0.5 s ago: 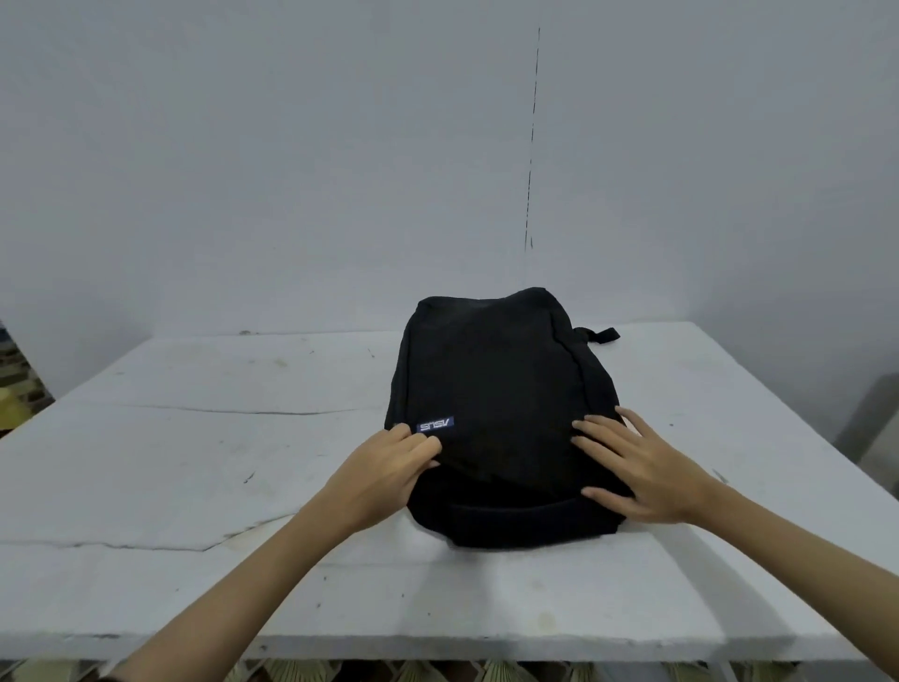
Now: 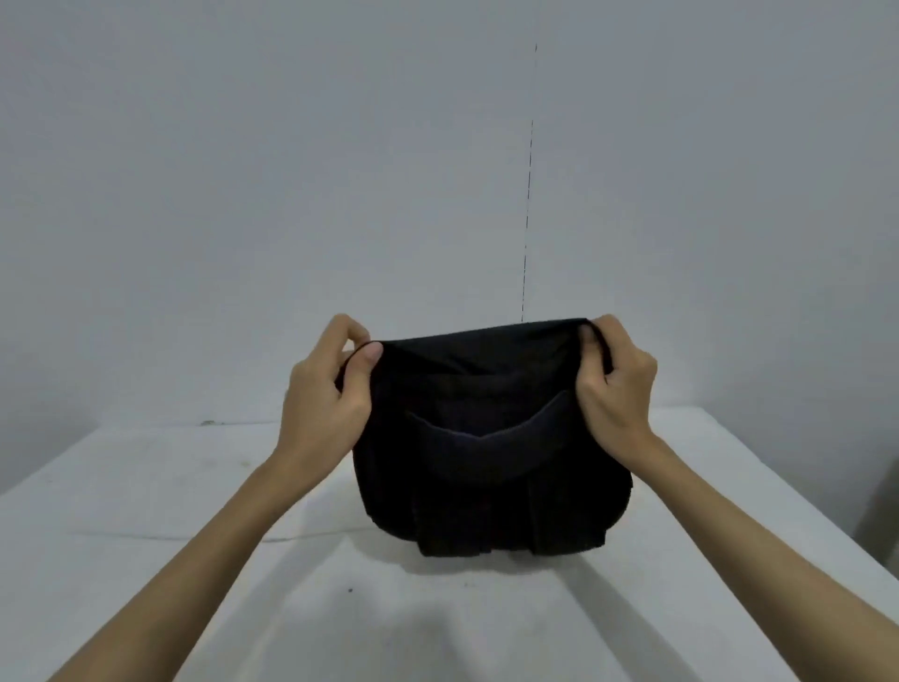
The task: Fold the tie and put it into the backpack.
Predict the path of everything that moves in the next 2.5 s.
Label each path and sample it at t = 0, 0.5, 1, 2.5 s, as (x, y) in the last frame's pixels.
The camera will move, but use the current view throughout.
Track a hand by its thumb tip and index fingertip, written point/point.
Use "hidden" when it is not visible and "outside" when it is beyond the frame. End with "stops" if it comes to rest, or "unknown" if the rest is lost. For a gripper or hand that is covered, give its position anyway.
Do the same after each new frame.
black backpack: (489, 439) (467, 331) (467, 324) (461, 332)
left hand: (372, 341)/(369, 363) (383, 205)/(380, 218) (437, 236)/(423, 218) (446, 261)/(438, 217)
right hand: (585, 329)/(574, 351) (509, 201)/(511, 222) (515, 204)/(519, 217) (471, 259)/(488, 213)

